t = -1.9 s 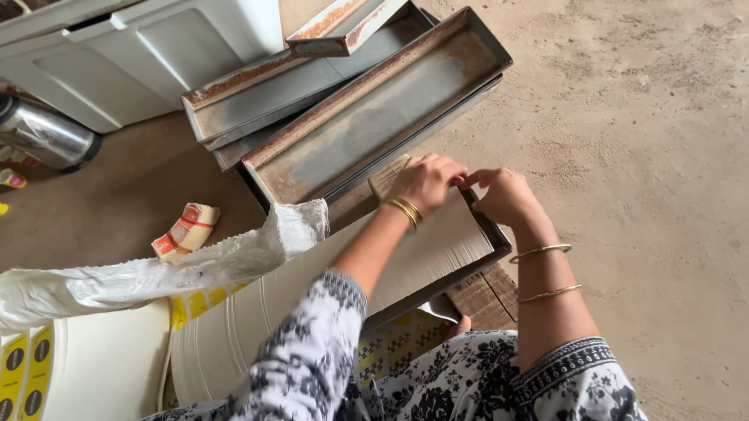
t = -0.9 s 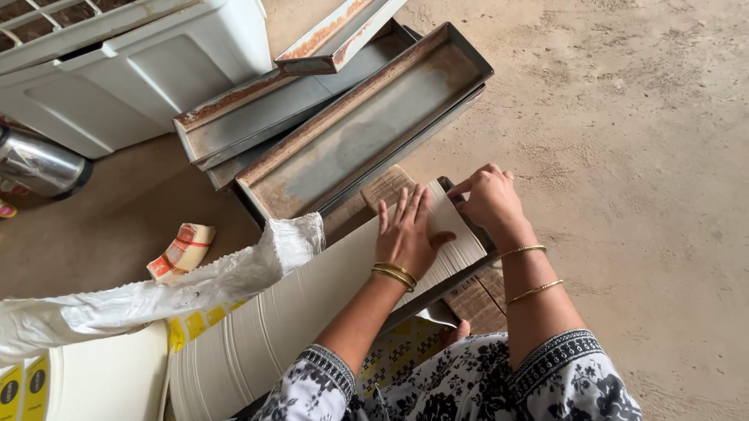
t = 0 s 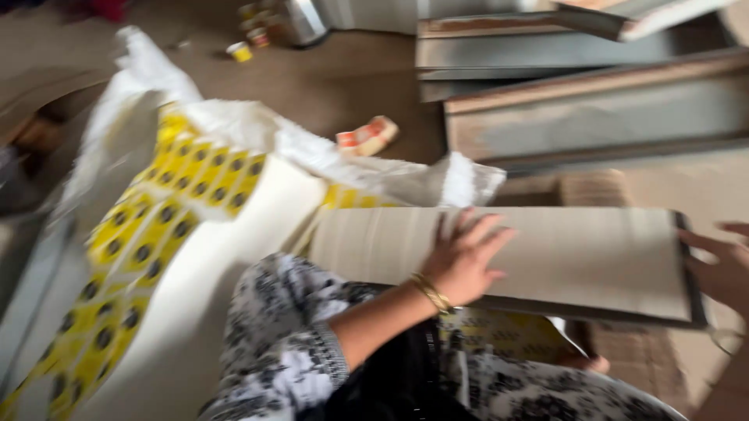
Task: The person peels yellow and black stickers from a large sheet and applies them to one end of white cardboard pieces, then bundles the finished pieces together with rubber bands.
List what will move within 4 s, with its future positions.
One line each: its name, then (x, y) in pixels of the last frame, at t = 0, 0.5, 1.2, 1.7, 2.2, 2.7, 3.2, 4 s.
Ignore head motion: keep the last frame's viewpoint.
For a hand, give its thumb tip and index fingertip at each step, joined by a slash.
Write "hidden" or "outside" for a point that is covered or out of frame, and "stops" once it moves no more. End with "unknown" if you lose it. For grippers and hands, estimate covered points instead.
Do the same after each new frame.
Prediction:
small stack of yellow printed cards: hidden hidden hidden (271, 203) (258, 189) (239, 201) (296, 184) (445, 298)
left hand: (496, 278)/(506, 232) (239, 215)/(219, 211) (264, 184)/(252, 179) (236, 193)/(238, 190) (236, 202)/(240, 194) (189, 174)/(196, 161) (259, 163)/(262, 166) (296, 284)/(309, 286)

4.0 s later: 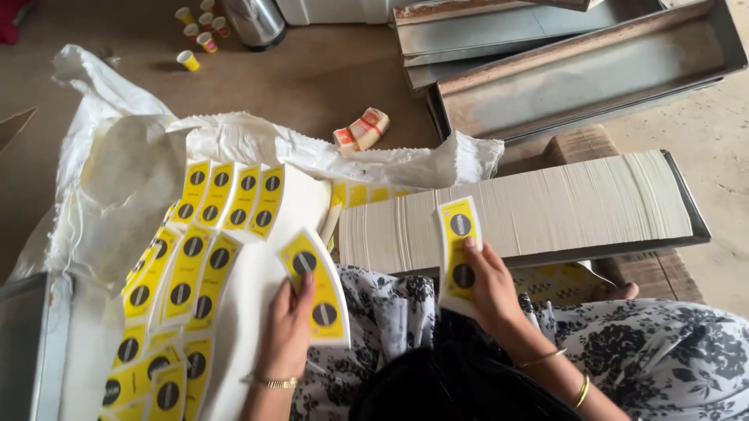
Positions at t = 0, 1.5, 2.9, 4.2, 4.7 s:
small stack of yellow printed cards: (461, 255) (331, 365) (316, 365) outside (699, 174)
left hand: (314, 276)/(325, 277) (283, 408)/(245, 360) (226, 406)/(253, 337) (621, 158)/(615, 109) (651, 176)/(641, 103)
right hand: (466, 243)/(452, 236) (357, 351)/(343, 328) (361, 351)/(340, 332) (738, 146)/(739, 141) (683, 178)/(689, 173)

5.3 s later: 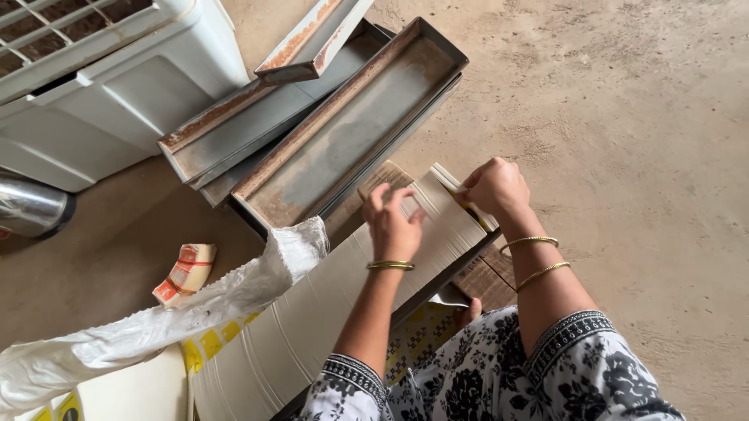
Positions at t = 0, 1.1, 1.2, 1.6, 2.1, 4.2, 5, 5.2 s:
left hand: (425, 212)/(413, 194) (440, 233)/(414, 203) (465, 239)/(436, 197) (474, 205)/(454, 174) (453, 176)/(424, 141) (136, 399)/(111, 407) outside outside
right hand: (458, 197)/(465, 188) (492, 170)/(491, 172) (493, 176)/(491, 175) (472, 193)/(472, 188) (471, 189)/(473, 186) unknown

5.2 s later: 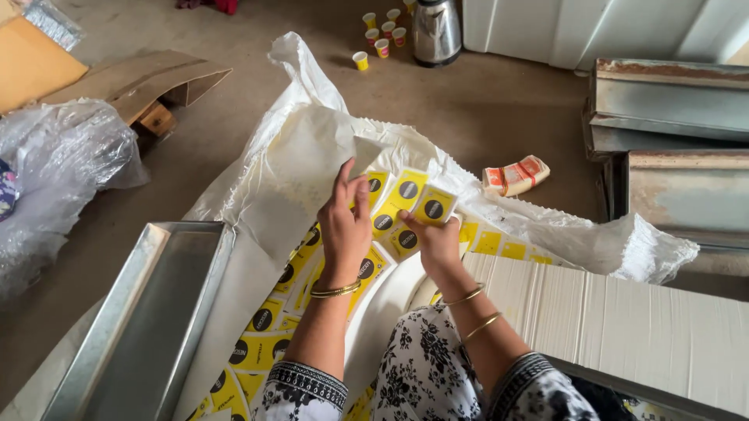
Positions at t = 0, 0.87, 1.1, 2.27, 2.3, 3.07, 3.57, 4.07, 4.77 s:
small stack of yellow printed cards: (415, 216) (488, 215) (498, 288) (407, 389) (408, 383) outside outside outside outside
left hand: (362, 186)/(355, 164) (397, 199)/(391, 200) (489, 268)/(477, 243) (375, 406)/(366, 358) (386, 406)/(373, 358) outside outside outside outside
right hand: (400, 217)/(403, 208) (501, 190)/(482, 183) (546, 245)/(474, 239) (430, 405)/(415, 369) (429, 406)/(416, 369) outside outside outside outside

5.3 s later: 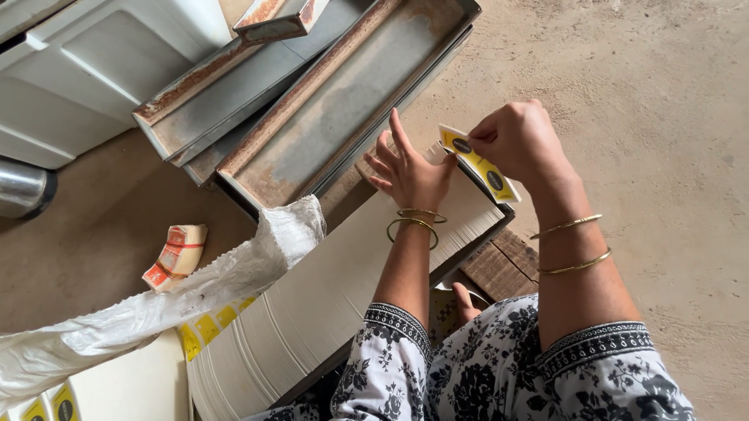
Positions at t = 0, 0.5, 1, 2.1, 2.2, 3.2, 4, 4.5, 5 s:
small stack of yellow printed cards: (479, 165) (471, 175) (455, 159) (495, 183) (499, 185) (498, 190) hidden hidden hidden
left hand: (464, 158)/(390, 110) (454, 162)/(386, 110) (450, 160)/(384, 111) (436, 162)/(428, 150) (437, 161)/(431, 156) (467, 150)/(428, 106) (69, 399)/(32, 413) (23, 415)/outside outside
right hand: (476, 141)/(474, 130) (464, 158)/(465, 153) (459, 155)/(459, 149) (479, 155)/(473, 155) (480, 155)/(474, 154) (481, 168)/(477, 155) unknown

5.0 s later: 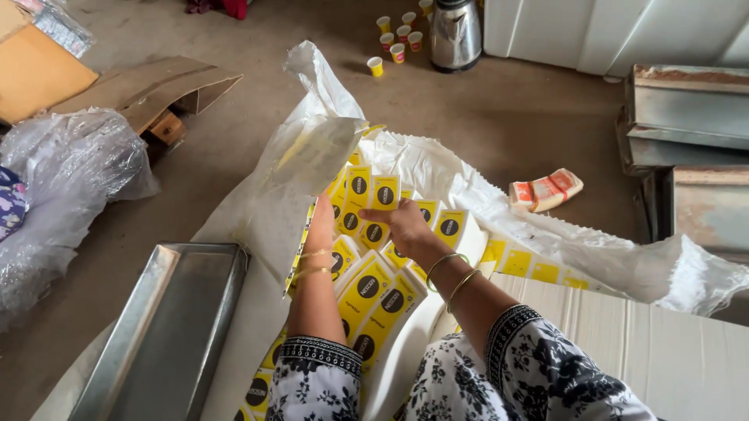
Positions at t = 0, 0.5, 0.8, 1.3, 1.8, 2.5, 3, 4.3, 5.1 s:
small stack of yellow printed cards: (386, 213) (398, 194) (498, 173) outside outside outside outside outside outside
left hand: (320, 178)/(312, 171) (314, 191)/(310, 180) (378, 178)/(383, 168) outside outside outside outside outside outside
right hand: (361, 216)/(361, 207) (414, 187)/(422, 182) (506, 156)/(506, 147) outside outside outside outside outside outside

